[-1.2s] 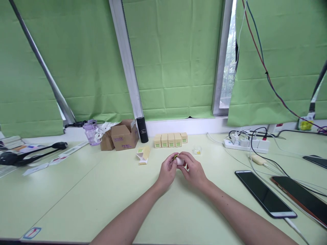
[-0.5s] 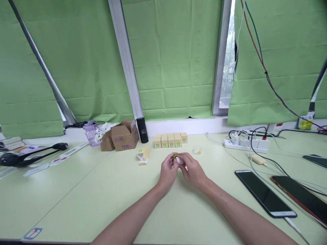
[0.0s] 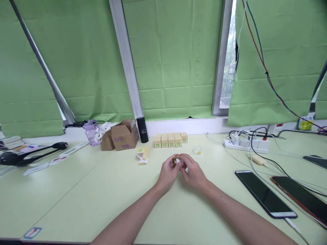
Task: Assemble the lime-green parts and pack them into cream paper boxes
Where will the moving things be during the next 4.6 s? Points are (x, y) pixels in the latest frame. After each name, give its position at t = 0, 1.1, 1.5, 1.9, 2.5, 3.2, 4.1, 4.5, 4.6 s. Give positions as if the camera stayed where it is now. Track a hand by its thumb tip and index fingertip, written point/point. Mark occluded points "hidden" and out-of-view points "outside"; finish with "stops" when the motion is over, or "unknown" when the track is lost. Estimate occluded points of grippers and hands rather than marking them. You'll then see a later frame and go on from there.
lime-green cap with white insert: (177, 161) (178, 160) (179, 160) (179, 157) (178, 160) (175, 157) (172, 155) (170, 153) (170, 153)
clear plastic base: (197, 150) (197, 150) (197, 150) (197, 150) (197, 150) (197, 150) (198, 152) (194, 148) (191, 148)
left hand: (182, 162)/(179, 154) (181, 161)/(178, 153) (182, 164)/(177, 152) (173, 156)/(172, 152) (172, 163)/(178, 154) (176, 162)/(175, 152) (174, 157)/(170, 152) (172, 154)/(170, 153) (172, 153)/(170, 153)
right hand: (182, 166)/(176, 158) (181, 166)/(178, 154) (182, 164)/(178, 155) (181, 159)/(182, 153) (182, 157)/(183, 156) (188, 150)/(186, 159) (200, 154)/(198, 153) (196, 146)/(198, 143) (196, 147)/(195, 145)

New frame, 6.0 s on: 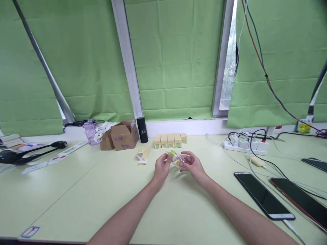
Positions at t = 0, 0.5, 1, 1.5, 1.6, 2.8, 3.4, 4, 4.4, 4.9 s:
lime-green cap with white insert: (173, 155) (174, 156) (175, 158) (176, 159) (177, 159) (180, 156) (182, 156) (177, 159) (175, 159) (176, 165)
clear plastic base: (178, 161) (179, 161) (178, 165) (177, 165) (177, 165) (181, 160) (182, 160) (180, 163) (178, 163) (176, 170)
left hand: (172, 154)/(173, 159) (175, 157)/(176, 158) (176, 159)/(176, 161) (176, 159)/(177, 158) (175, 158)/(175, 157) (177, 162)/(175, 153) (176, 161)/(175, 155) (179, 163)/(176, 154) (176, 164)/(175, 154) (177, 170)/(176, 161)
right hand: (179, 163)/(182, 154) (179, 163)/(182, 154) (178, 168)/(180, 156) (178, 168)/(180, 156) (178, 167)/(181, 155) (185, 158)/(183, 151) (187, 157)/(184, 152) (180, 166)/(184, 152) (185, 165)/(186, 152) (189, 162)/(189, 153)

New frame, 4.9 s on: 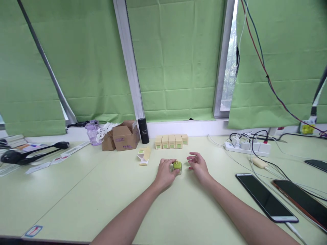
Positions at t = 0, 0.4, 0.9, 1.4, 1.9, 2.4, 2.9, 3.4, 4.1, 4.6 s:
cream paper box: (144, 156) (144, 156) (146, 153) (147, 151) (168, 145) (188, 149) (181, 157) (178, 160) (176, 156) (175, 153)
left hand: (178, 171)/(178, 161) (179, 173)/(178, 162) (153, 149)/(147, 144) (147, 155)/(143, 147) (166, 154)/(166, 143) (181, 163)/(184, 150) (176, 162)/(176, 148) (171, 162)/(175, 156) (175, 161)/(173, 150) (172, 155)/(166, 144)
right hand: (190, 163)/(190, 154) (189, 163)/(190, 155) (190, 162)/(190, 155) (189, 162)/(190, 155) (184, 158)/(184, 153) (182, 156)/(183, 153) (187, 164)/(183, 150) (189, 161)/(188, 147) (189, 161)/(187, 148) (188, 162)/(186, 149)

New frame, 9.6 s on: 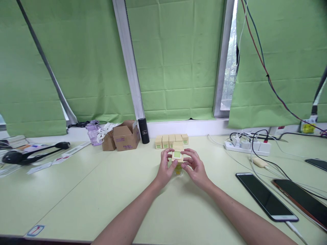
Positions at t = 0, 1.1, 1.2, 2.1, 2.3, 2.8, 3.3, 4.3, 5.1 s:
lime-green cap with white insert: (178, 167) (178, 167) (178, 167) (178, 167) (178, 167) (180, 164) (187, 161) (187, 161) (187, 151)
clear plastic base: (178, 172) (178, 172) (178, 172) (178, 172) (178, 172) (179, 170) (187, 166) (187, 166) (183, 151)
cream paper box: (177, 155) (178, 154) (178, 154) (170, 150) (169, 150) (168, 155) (176, 167) (177, 166) (181, 171)
left hand: (177, 159)/(174, 152) (177, 158)/(174, 153) (177, 158)/(175, 153) (174, 156)/(169, 151) (172, 154)/(167, 152) (169, 159)/(164, 152) (175, 165)/(172, 155) (169, 164)/(172, 154) (172, 166)/(177, 156)
right hand: (182, 164)/(182, 154) (184, 160)/(181, 154) (184, 160)/(181, 154) (179, 169)/(177, 153) (179, 170)/(175, 156) (184, 170)/(179, 161) (190, 166)/(187, 158) (190, 165)/(187, 158) (188, 155)/(187, 147)

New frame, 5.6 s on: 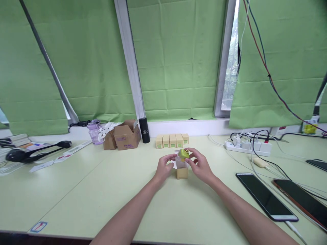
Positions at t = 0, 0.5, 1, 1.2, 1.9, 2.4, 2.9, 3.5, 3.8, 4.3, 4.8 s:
lime-green cap with white insert: (184, 154) (184, 157) (182, 160) (182, 162) (180, 165) (181, 166) (182, 166) (182, 166) (182, 166) (182, 166) hidden
clear plastic base: (181, 156) (182, 161) (181, 165) (181, 166) hidden hidden hidden hidden hidden hidden hidden
left hand: (173, 166)/(177, 156) (173, 166)/(177, 156) (172, 166)/(177, 156) (172, 167)/(177, 156) (173, 166)/(177, 156) (173, 166)/(177, 156) (174, 163)/(177, 156) (180, 162)/(177, 158) stops
right hand: (187, 158)/(184, 151) (187, 162)/(184, 154) (186, 166)/(182, 159) (185, 167)/(182, 161) (183, 163)/(182, 165) (183, 163)/(180, 166) (191, 156)/(187, 155) (190, 159)/(189, 153) (190, 160)/(189, 154) (186, 161)/(187, 155) (183, 163)/(185, 156)

